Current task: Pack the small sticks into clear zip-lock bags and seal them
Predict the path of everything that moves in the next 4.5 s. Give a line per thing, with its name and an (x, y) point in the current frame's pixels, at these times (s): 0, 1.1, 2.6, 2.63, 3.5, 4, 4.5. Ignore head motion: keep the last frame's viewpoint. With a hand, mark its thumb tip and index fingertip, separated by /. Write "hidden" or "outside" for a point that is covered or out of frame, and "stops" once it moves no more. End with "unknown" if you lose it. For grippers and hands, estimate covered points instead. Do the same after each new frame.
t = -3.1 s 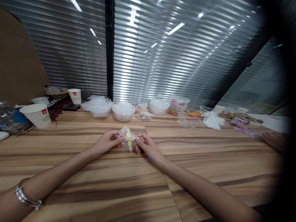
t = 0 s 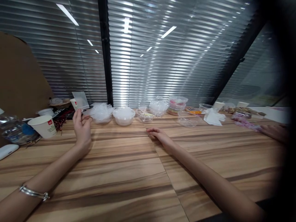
small clear zip-lock bag: (81, 101) (137, 148) (138, 148) (138, 148) (138, 148) (137, 147) (128, 138)
left hand: (94, 118)/(84, 109) (127, 152)/(135, 151) (132, 157)/(139, 157) (132, 157)/(138, 157) (133, 157)/(140, 157) (132, 153)/(136, 151) (126, 137)/(127, 140)
right hand: (151, 133)/(148, 131) (134, 153)/(129, 143) (135, 156)/(133, 138) (134, 156)/(133, 138) (134, 156)/(132, 140) (133, 153)/(133, 139) (154, 126)/(150, 125)

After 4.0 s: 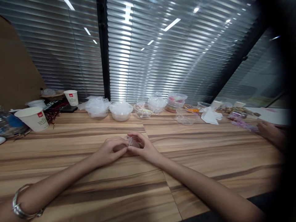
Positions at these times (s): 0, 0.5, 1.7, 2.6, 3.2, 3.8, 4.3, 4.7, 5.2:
small clear zip-lock bag: (133, 142) (124, 134) (125, 133) (123, 134) (123, 133) (124, 133) (123, 134) (120, 131) (125, 147)
left hand: (128, 149)/(132, 147) (122, 133)/(123, 135) (121, 132)/(122, 134) (121, 132)/(118, 131) (120, 133)/(114, 123) (121, 133)/(116, 124) (121, 132)/(117, 124) (121, 134)/(112, 121) (129, 153)/(133, 137)
right hand: (129, 149)/(129, 135) (152, 122)/(148, 120) (150, 135)/(146, 138) (155, 132)/(149, 126) (146, 139)/(138, 142) (146, 138)/(139, 141) (151, 134)/(142, 134) (144, 138)/(139, 139) (142, 139)/(139, 141)

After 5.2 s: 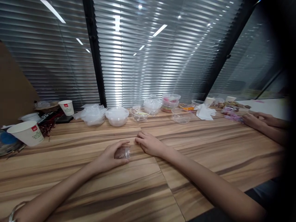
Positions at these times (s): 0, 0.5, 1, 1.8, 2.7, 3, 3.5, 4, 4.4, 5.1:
small clear zip-lock bag: (123, 153) (123, 151) (124, 150) (125, 151) (125, 150) (125, 150) (125, 151) (123, 149) (122, 147) (120, 147)
right hand: (140, 143)/(137, 145) (133, 155)/(125, 157) (132, 157)/(126, 156) (132, 157)/(127, 157) (132, 156)/(127, 155) (132, 156)/(126, 155) (132, 157)/(125, 156) (132, 156)/(127, 157) (131, 155)/(129, 158) (136, 140)/(131, 134)

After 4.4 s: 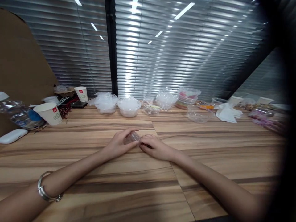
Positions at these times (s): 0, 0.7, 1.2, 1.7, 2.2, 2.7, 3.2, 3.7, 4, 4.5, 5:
small clear zip-lock bag: (133, 138) (131, 136) (131, 137) (133, 138) (132, 133) (129, 143) (128, 144) (129, 145) (140, 148) stops
small cream-colored stick: hidden (234, 160) (234, 160) (192, 150) (143, 139) (140, 134) (128, 143) (127, 148) (138, 150) (140, 150) (142, 152)
left hand: (138, 142)/(139, 130) (137, 139)/(138, 129) (138, 142)/(138, 131) (138, 143)/(139, 133) (134, 133)/(136, 127) (131, 129)/(140, 131) (132, 131)/(140, 132) (134, 136)/(141, 133) (137, 144)/(140, 139) (138, 147)/(140, 140) (138, 148)/(143, 141)
right hand: (142, 146)/(139, 149) (148, 133)/(143, 126) (162, 149)/(157, 146) (194, 159)/(184, 153) (147, 127)/(144, 127) (148, 129)/(148, 128) (141, 141)/(136, 138) (139, 146)/(136, 143) (144, 139)/(142, 137) (145, 136)/(142, 135) (144, 136)/(143, 136)

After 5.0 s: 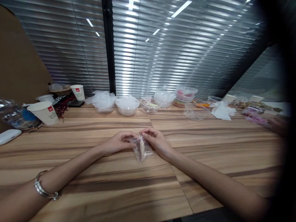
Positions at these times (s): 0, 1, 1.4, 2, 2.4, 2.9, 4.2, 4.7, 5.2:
small clear zip-lock bag: (142, 147) (136, 133) (136, 134) (136, 136) (137, 143) (138, 149) (134, 154) (132, 150) (136, 140)
small cream-colored stick: (142, 149) (137, 134) (137, 135) (137, 138) (136, 145) (137, 152) (133, 156) (132, 152) (136, 141)
left hand: (138, 146)/(142, 139) (133, 132)/(133, 123) (134, 133)/(134, 125) (135, 135)/(135, 126) (136, 138)/(139, 134) (139, 144)/(143, 141) (136, 146)/(141, 148) (133, 143)/(139, 143) (133, 137)/(136, 135)

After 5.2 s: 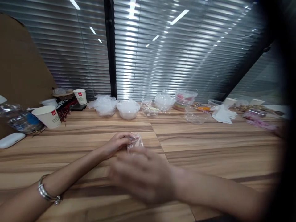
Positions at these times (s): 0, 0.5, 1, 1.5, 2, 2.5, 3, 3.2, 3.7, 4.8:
small clear zip-lock bag: (136, 144) (133, 145) (130, 148) (130, 147) (138, 135) (137, 138) (137, 139) (136, 139) (137, 142) (137, 134)
small cream-colored stick: (136, 145) (131, 147) (129, 150) (128, 150) (133, 133) (132, 136) (131, 138) (131, 138) (130, 141) (135, 136)
left hand: (133, 141)/(136, 139) (133, 138)/(134, 130) (135, 140)/(135, 137) (133, 138)/(135, 134) (132, 134)/(135, 133) (134, 138)/(138, 137) (134, 140)/(137, 138) (135, 140)/(138, 139) (135, 142)/(138, 141) (132, 133)/(135, 132)
right hand: (129, 192)/(116, 181) (136, 149)/(136, 138) (134, 154)/(130, 150) (134, 155)/(128, 151) (140, 141)/(135, 134) (138, 145)/(135, 146) (138, 145)/(135, 142) (139, 147)/(132, 142) (138, 152)/(132, 142) (144, 136)/(139, 135)

